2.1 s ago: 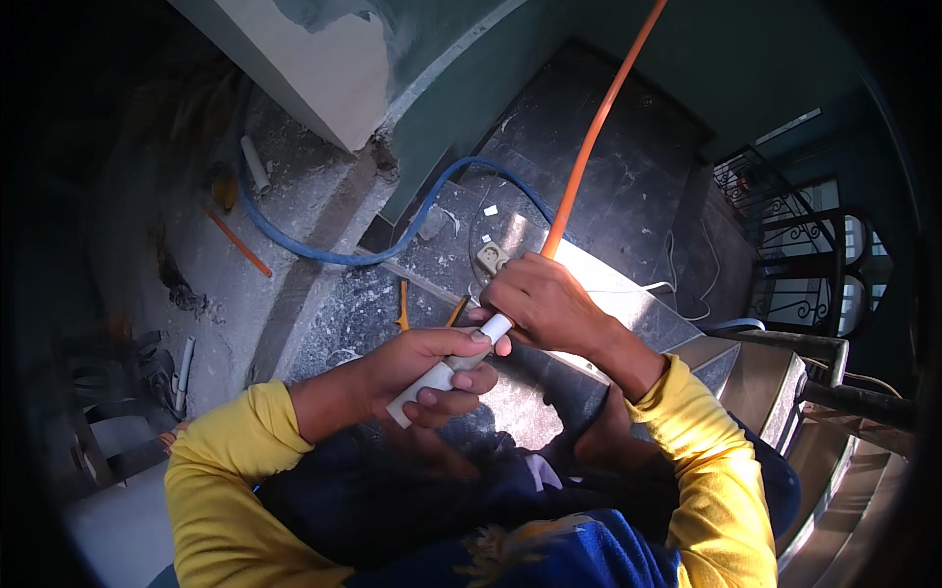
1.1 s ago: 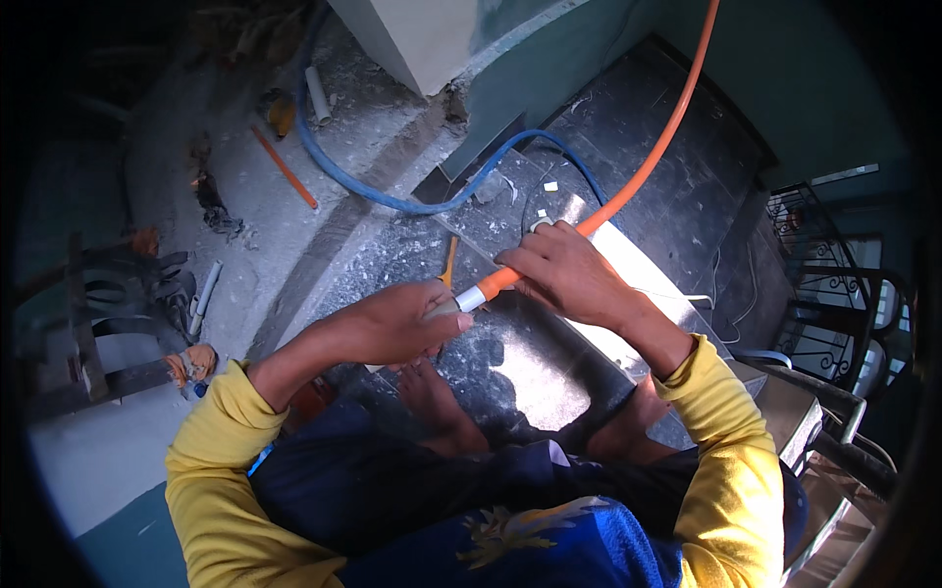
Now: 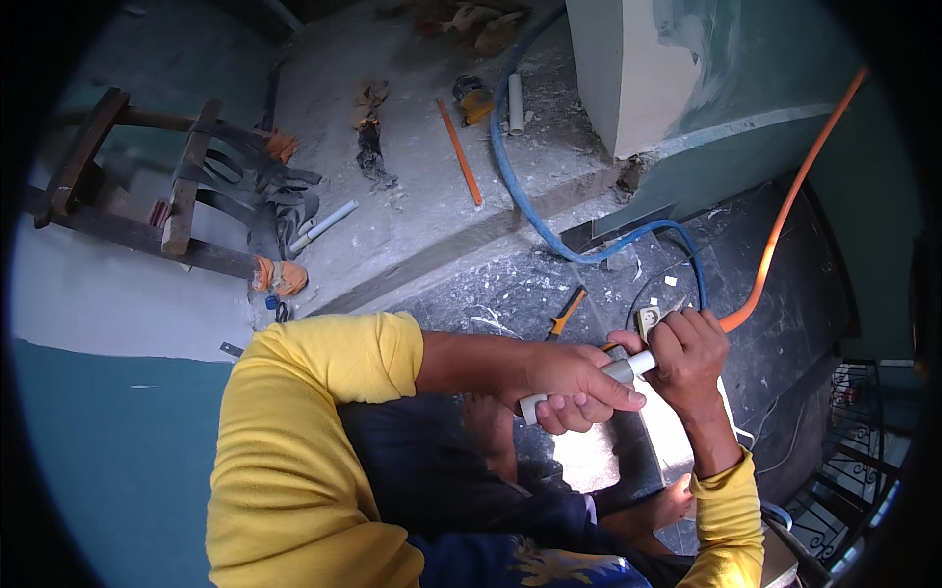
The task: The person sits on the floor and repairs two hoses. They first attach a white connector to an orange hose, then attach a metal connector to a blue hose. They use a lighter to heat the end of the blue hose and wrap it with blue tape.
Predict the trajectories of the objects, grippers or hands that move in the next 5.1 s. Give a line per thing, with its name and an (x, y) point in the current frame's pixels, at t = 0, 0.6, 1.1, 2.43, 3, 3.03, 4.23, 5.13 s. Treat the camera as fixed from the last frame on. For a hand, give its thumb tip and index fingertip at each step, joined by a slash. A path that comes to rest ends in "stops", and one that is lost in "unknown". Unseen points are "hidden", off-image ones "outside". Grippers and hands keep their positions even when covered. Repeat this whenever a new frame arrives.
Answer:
long orange hose with white end sleeve: (765, 263) (750, 299) (762, 294) (747, 334) (746, 296) (742, 297) (749, 303) (734, 310)
short white pipe with grey connector: (575, 391) (585, 380) (538, 367) hidden (541, 377) (541, 378) (557, 382) (564, 386)
left hand: (640, 398)/(609, 408) (574, 395)/(570, 376) (593, 366)/(582, 387) (528, 393)/(518, 391) (583, 352)/(581, 390) (581, 352)/(582, 391) (567, 401)/(564, 387) (561, 398)/(565, 384)
right hand: (629, 336)/(663, 349) (609, 378)/(613, 371) (626, 370)/(629, 354) (571, 394)/(576, 395) (611, 365)/(610, 352) (610, 366)/(610, 352) (593, 373)/(596, 364) (593, 375)/(597, 363)

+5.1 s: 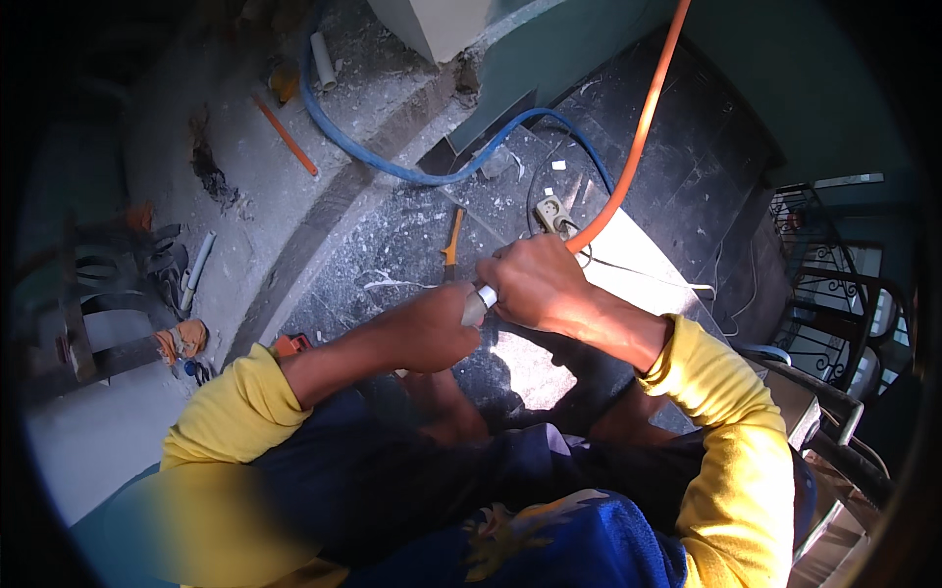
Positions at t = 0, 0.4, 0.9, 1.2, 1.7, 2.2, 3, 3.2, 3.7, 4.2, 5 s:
long orange hose with white end sleeve: (633, 159) (610, 145) (658, 148) (670, 126) (648, 115) (645, 124) (647, 107) (662, 112) (646, 104) (640, 130) (693, 189)
short white pipe with grey connector: (471, 312) (421, 298) (413, 303) (443, 306) (463, 324) (470, 270) (442, 278) (454, 281) (449, 313) (471, 282) (453, 269)
left hand: (472, 325)/(472, 308) (464, 306)/(454, 295) (460, 265)/(468, 291) (479, 253)/(498, 298) (511, 333)/(506, 327) (462, 296)/(457, 281) (479, 296)/(466, 295) (481, 289)/(469, 290) (497, 293)/(489, 306) (479, 300)/(468, 283) (449, 307)/(436, 299)
right hand: (501, 286)/(499, 271) (508, 267)/(499, 251) (520, 258)/(502, 236) (511, 262)/(479, 224) (507, 265)/(471, 226) (496, 265)/(466, 238) (505, 242)/(511, 226) (509, 247)/(522, 232) (501, 252)/(522, 236) (507, 284)/(520, 268) (472, 293)/(473, 273)

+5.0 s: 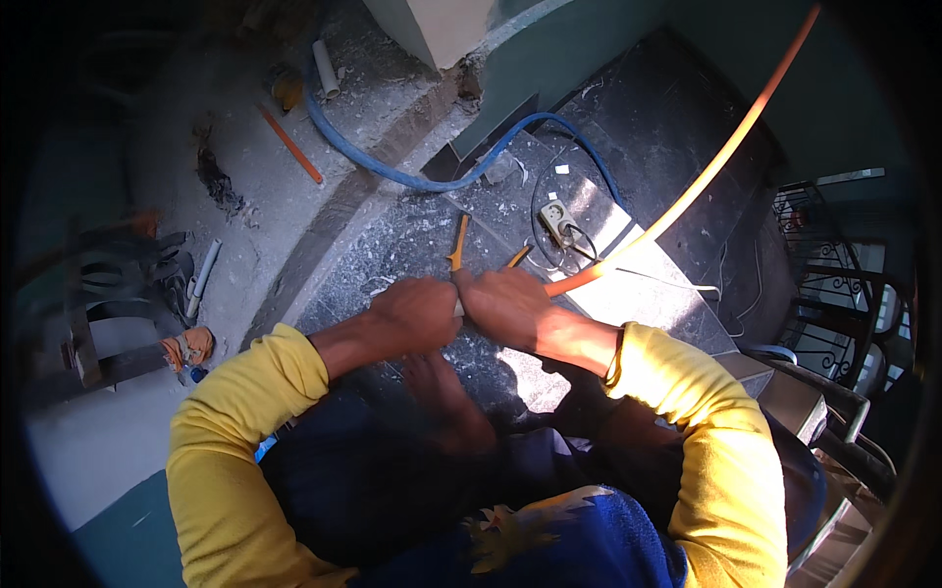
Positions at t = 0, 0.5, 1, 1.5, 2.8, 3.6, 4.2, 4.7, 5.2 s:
long orange hose with white end sleeve: (687, 197) (605, 151) (651, 177) (681, 164) (661, 148) (666, 152) (610, 145) (653, 161) (672, 147)
short white pipe with grey connector: (455, 288) (444, 281) (444, 277) (445, 273) hidden hidden (431, 286) (444, 264) (458, 241)
left hand: (453, 325)/(440, 317) (451, 296)/(441, 286) (427, 287)/(424, 281) (453, 295)/(441, 277) (446, 276)/(445, 264) (464, 257)/(447, 250) (488, 281)/(473, 286) (459, 269)/(448, 267) (448, 265)/(423, 265)
right hand: (475, 311)/(475, 291) (480, 279)/(479, 267) (470, 296)/(465, 274) (476, 275)/(471, 250) (481, 279)/(473, 254) (488, 245)/(484, 219) (495, 243)/(497, 228) (489, 248)/(483, 231) (500, 233)/(497, 218)

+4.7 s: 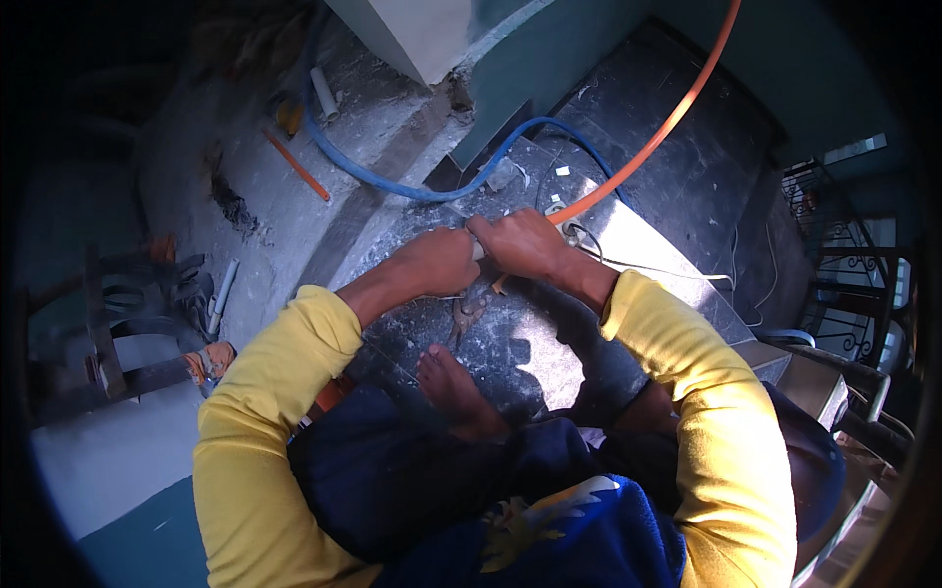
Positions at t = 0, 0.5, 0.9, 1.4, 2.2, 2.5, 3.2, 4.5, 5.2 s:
long orange hose with white end sleeve: (648, 150) (662, 133) (662, 129) (616, 127) (652, 128) (644, 123) (675, 104) (649, 129) (617, 108)
short white pipe with grey connector: (450, 264) (462, 241) (426, 222) (403, 271) (396, 248) (404, 241) (432, 231) (459, 268) (419, 269)
left hand: (466, 269)/(456, 268) (453, 265)/(430, 266) (465, 231)/(450, 231) (455, 225)/(464, 250) (447, 203)/(453, 233) (456, 217)/(455, 236) (442, 246)/(435, 227) (484, 292)/(471, 290) (464, 239)/(468, 249)
right hand: (494, 247)/(487, 231) (503, 231)/(499, 217) (529, 233)/(515, 197) (519, 225)/(515, 209) (516, 229)/(505, 200) (508, 230)/(492, 196) (504, 229)/(500, 200) (506, 236)/(509, 230) (537, 223)/(530, 203)

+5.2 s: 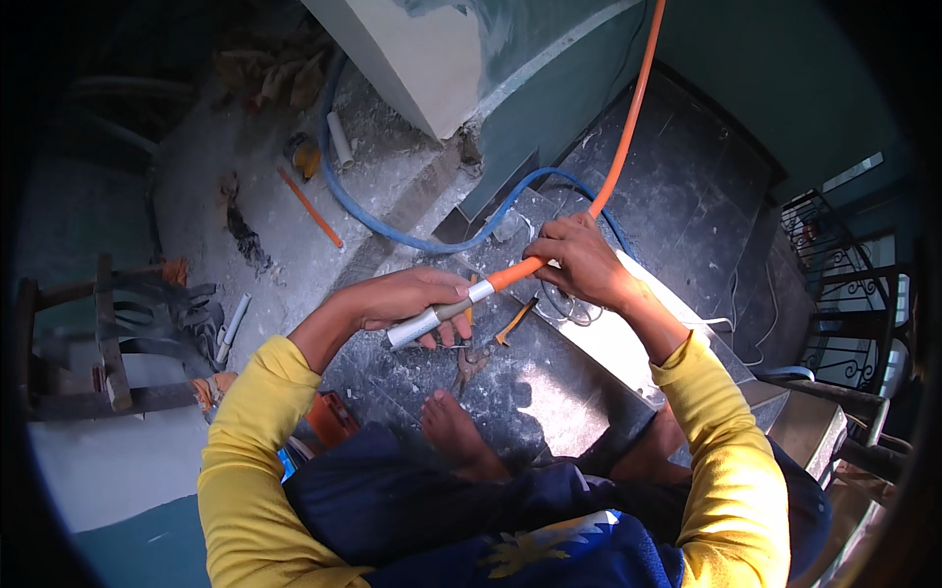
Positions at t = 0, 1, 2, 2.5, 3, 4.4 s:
long orange hose with white end sleeve: (617, 165) (623, 180) (607, 186) (593, 140) (675, 146) (635, 129)
short white pipe with grey connector: (427, 320) (438, 368) (435, 359) (450, 293) (710, 350) (725, 337)
left hand: (471, 294)/(473, 302) (499, 353)/(501, 356) (498, 325)/(494, 340) (486, 244)/(501, 258) (677, 212)/(699, 233) (690, 244)/(714, 251)
right hand: (539, 278)/(533, 259) (507, 326)/(508, 311) (498, 315)/(506, 297) (531, 266)/(537, 248) (713, 339)/(702, 337) (735, 323)/(716, 327)

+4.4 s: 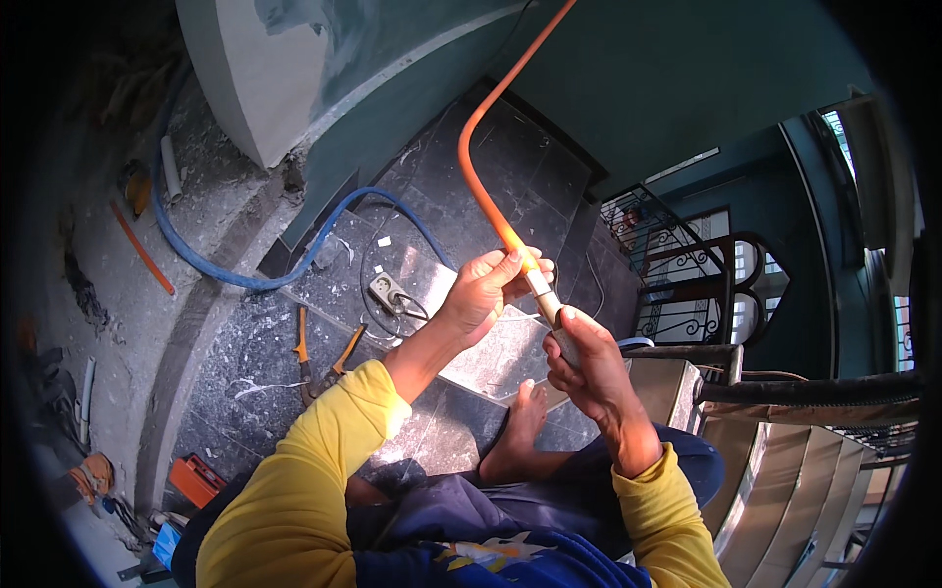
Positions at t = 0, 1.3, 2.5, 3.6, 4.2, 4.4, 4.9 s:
long orange hose with white end sleeve: (464, 147) (444, 158) (405, 151) (476, 92) (434, 53) stops
short white pipe with grey connector: (559, 326) (552, 323) (526, 332) (443, 213) (444, 152) stops
left hand: (515, 249)/(539, 252) (500, 230)/(519, 234) (467, 220)/(480, 239) (229, 286)/(236, 281) (178, 271)/(189, 266) (181, 268)/(191, 264) (200, 253)/(205, 244)
right hand: (568, 313)/(549, 319) (549, 314)/(536, 316) (515, 311)/(505, 332) (438, 229)/(440, 220) (297, 265)/(298, 254) (218, 250)/(223, 226) (208, 224)/(209, 216)

